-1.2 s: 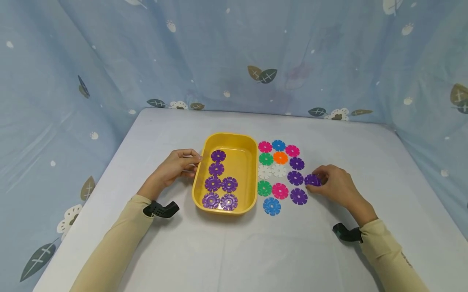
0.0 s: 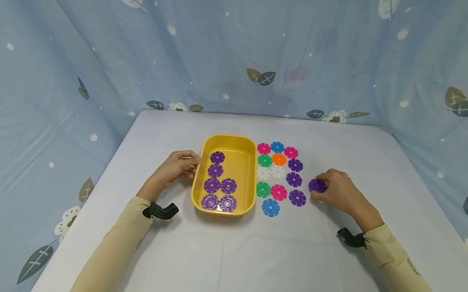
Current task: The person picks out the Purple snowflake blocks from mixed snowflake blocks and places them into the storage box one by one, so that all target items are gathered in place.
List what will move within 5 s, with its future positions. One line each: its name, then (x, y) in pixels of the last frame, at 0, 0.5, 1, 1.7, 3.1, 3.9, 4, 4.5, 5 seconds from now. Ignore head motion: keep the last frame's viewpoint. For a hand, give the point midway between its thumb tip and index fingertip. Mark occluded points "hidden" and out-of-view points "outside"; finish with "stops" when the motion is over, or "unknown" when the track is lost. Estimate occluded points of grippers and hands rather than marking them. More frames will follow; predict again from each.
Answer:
purple snowflake block: (317, 186) (320, 182) (317, 177) (302, 170) (263, 161) (242, 164) (240, 164) (234, 165) (230, 166)
right hand: (314, 189) (317, 185) (314, 180) (298, 174) (256, 165) (236, 167) (235, 167) (227, 169) (224, 171)

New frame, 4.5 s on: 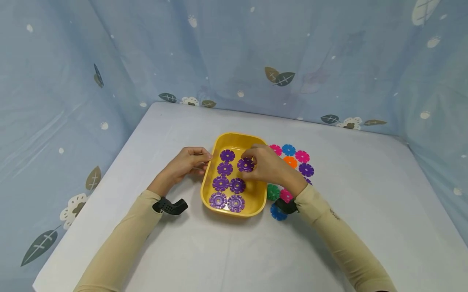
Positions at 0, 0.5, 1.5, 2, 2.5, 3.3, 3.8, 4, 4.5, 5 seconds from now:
right hand: (238, 169) (234, 170) (233, 172) (233, 171) (233, 169) (277, 151) (308, 165) (314, 174) (316, 193) (308, 208)

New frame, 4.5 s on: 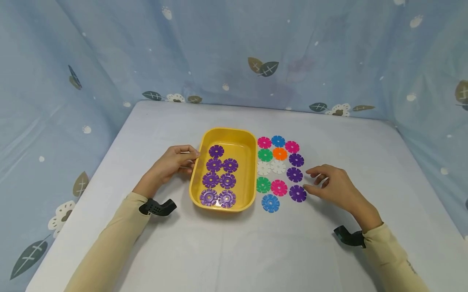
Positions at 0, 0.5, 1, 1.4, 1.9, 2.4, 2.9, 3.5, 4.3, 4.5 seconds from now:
purple snowflake block: (298, 193) (298, 193) (297, 194) (297, 195) (297, 195) (299, 196) (303, 194) (303, 184) (286, 171) (282, 169)
right hand: (306, 183) (299, 198) (295, 198) (295, 198) (293, 198) (295, 200) (300, 197) (298, 187) (281, 174) (276, 172)

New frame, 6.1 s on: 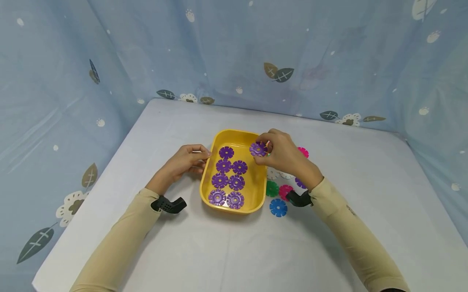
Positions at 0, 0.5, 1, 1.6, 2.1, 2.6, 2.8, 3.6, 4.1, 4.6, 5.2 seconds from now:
purple snowflake block: (258, 149) (250, 148) (245, 150) (241, 152) stops
right hand: (253, 152) (244, 150) (239, 153) (237, 155) (237, 154) (244, 139) (260, 132) (315, 155) (316, 177) (311, 184) (303, 183)

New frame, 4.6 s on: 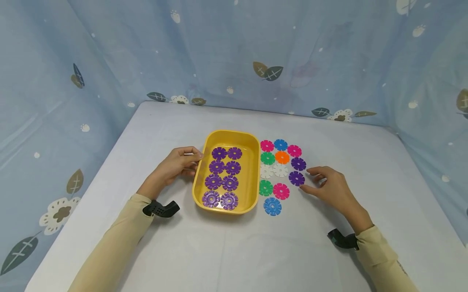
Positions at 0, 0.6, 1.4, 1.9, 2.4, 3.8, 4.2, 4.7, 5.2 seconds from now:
purple snowflake block: (296, 178) (296, 178) (296, 179) (296, 178) (295, 177) (296, 177) (298, 179) (299, 171) (295, 164)
right hand: (304, 181) (297, 181) (295, 181) (294, 181) (293, 181) (293, 180) (294, 182) (294, 173) (290, 166)

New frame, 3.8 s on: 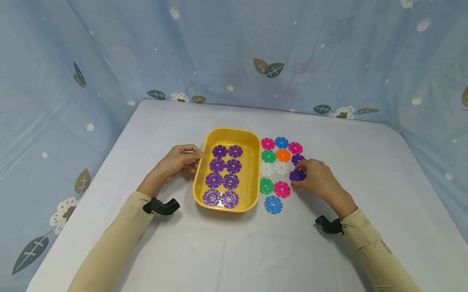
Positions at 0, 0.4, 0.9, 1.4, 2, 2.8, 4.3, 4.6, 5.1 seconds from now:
purple snowflake block: (297, 175) (299, 177) (300, 169) (295, 162) (276, 160) (245, 172) (237, 196) (237, 196) (240, 200)
right hand: (294, 178) (295, 180) (295, 171) (290, 164) (269, 163) (238, 176) (231, 204) (231, 204) (231, 192)

